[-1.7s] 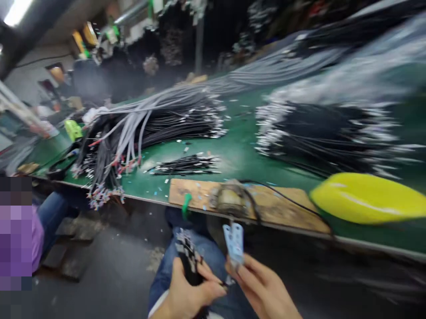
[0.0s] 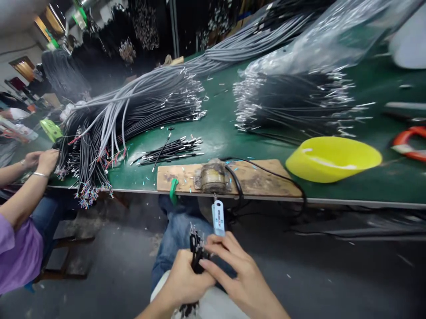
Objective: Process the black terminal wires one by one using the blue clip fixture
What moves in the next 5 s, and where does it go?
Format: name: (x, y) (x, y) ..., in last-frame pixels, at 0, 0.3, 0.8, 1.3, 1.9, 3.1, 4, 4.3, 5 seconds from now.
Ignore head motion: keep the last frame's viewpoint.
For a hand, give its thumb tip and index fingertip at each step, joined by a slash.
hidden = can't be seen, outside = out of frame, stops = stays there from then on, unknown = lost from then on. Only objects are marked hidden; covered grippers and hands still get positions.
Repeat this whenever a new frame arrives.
bundle of short black wires: (196, 264) (188, 266) (189, 267) (187, 261) (182, 249) (189, 256) (186, 238) (185, 242) (187, 259)
left hand: (217, 270)/(214, 281) (211, 262)/(208, 265) (204, 245)/(198, 258) (209, 249)/(206, 261) (215, 250)/(211, 254) (206, 242)/(209, 259) (217, 243)/(211, 246) (216, 249)/(210, 249) (208, 253)/(205, 259)
right hand: (203, 254)/(201, 252) (212, 248)/(211, 259) (213, 246)/(206, 248) (217, 245)/(214, 252) (228, 220)/(222, 226) (215, 243)/(214, 248) (223, 200)/(208, 211) (229, 209)/(211, 221) (211, 242)/(215, 257)

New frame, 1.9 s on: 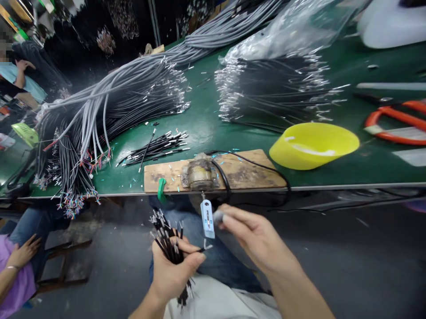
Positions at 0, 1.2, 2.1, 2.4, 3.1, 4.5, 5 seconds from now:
bundle of short black wires: (173, 255) (181, 262) (176, 242) (176, 246) (180, 263) (176, 252) (179, 244)
left hand: (206, 252)/(202, 256) (197, 246)/(200, 260) (207, 245)/(202, 247) (207, 250)/(202, 249) (200, 255)/(197, 260) (206, 253)/(204, 258) (207, 240)/(208, 249)
right hand: (216, 221)/(211, 225) (205, 245)/(205, 250) (209, 200)/(196, 212) (217, 207)/(200, 220) (201, 245)/(206, 260) (211, 236)/(204, 241) (208, 201)/(192, 207)

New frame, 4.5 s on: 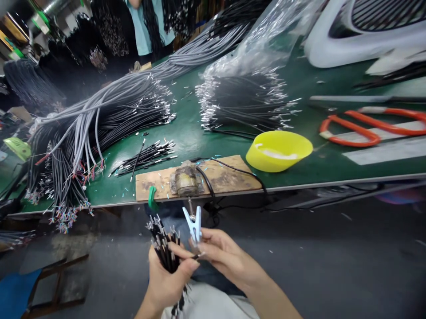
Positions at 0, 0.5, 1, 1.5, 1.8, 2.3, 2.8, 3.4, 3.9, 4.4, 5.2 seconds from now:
bundle of short black wires: (169, 261) (171, 252) (171, 255) (173, 264) (173, 267) (175, 269) (175, 269) (173, 269) (174, 267) stops
left hand: (197, 259)/(195, 265) (197, 246)/(199, 255) (196, 251)/(193, 258) (188, 254)/(187, 267) (188, 255)/(185, 266) (188, 255)/(188, 266) (186, 256)/(188, 267) (194, 259)/(199, 268) (190, 254)/(191, 263) (188, 252)/(188, 263) (184, 252)/(185, 260)
right hand: (198, 242)/(194, 248) (194, 208)/(182, 214) (201, 221)/(195, 234) (190, 249)/(193, 256) (193, 244)/(193, 255) (195, 251)/(196, 260) (199, 251)/(198, 267) (204, 251)/(198, 257) (204, 248)/(204, 256) (199, 246)/(197, 253) (198, 242)/(191, 248)

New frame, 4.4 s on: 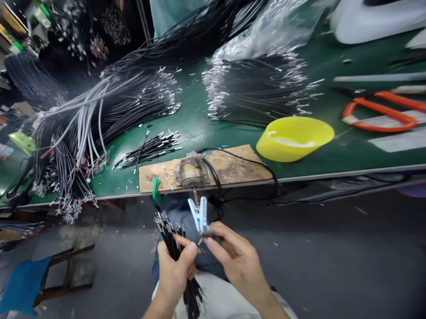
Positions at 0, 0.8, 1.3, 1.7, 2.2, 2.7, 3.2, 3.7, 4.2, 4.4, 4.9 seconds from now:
bundle of short black wires: (178, 255) (176, 254) (175, 253) (174, 254) (173, 251) (172, 252) (173, 252) (170, 243) (168, 248) stops
left hand: (192, 242)/(191, 252) (188, 241)/(188, 249) (196, 248)/(195, 257) (197, 253)/(192, 255) (186, 241)/(183, 253) (183, 239)/(183, 250) (200, 253)/(195, 256) (195, 238)/(191, 242) (185, 241)/(185, 251) (190, 244)/(190, 254) (198, 247)/(194, 250)
right hand: (203, 236)/(201, 243) (202, 233)/(195, 238) (202, 240)/(193, 244) (197, 231)/(204, 244) (193, 237)/(189, 241) (189, 240)/(191, 247) (205, 205)/(198, 221) (199, 199)/(188, 203) (194, 241)/(186, 237) (197, 239)/(197, 250) (204, 197)/(194, 207)

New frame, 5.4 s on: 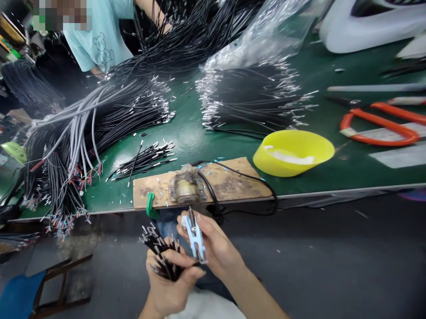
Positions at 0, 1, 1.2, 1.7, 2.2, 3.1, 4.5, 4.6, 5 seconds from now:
bundle of short black wires: (169, 264) (173, 268) (174, 277) (197, 313) (181, 318) (180, 312) (177, 283) (177, 284) (173, 284)
left hand: (200, 266)/(196, 273) (186, 264)/(192, 270) (192, 265)/(194, 260) outside/(208, 312) (194, 295)/(197, 298) (201, 300)/(186, 299) (189, 277)/(185, 286) (188, 278)/(188, 287) (185, 271)/(184, 284)
right hand: (193, 214)/(182, 220) (202, 243)/(201, 259) (197, 248)/(196, 256) (189, 302)/(194, 301) (197, 289)/(204, 299) (195, 281)/(201, 297) (196, 269)/(191, 267) (193, 270)/(189, 270) (195, 267)/(194, 280)

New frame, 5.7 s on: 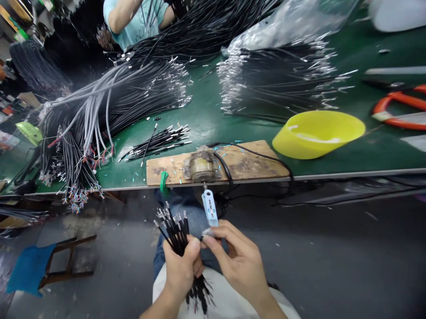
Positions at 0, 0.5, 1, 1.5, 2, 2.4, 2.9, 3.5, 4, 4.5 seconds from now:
bundle of short black wires: (182, 250) (181, 252) (181, 252) (178, 247) (177, 238) (181, 231) (181, 238) (186, 260) (183, 260) (189, 259)
left hand: (197, 238)/(192, 250) (205, 251)/(196, 259) (200, 247)/(194, 257) (194, 237)/(192, 246) (206, 241)/(198, 240) (212, 232)/(208, 237) (208, 241)/(202, 239) (201, 252)/(201, 267) (198, 249)/(194, 259) (204, 247)/(199, 254)
right hand: (206, 233)/(206, 245) (206, 241)/(210, 250) (209, 243)/(207, 250) (207, 238)/(205, 241) (211, 196)/(207, 212) (207, 190)/(200, 206) (221, 209)/(215, 222) (201, 243)/(208, 260) (202, 244)/(206, 255) (211, 242)/(209, 255)

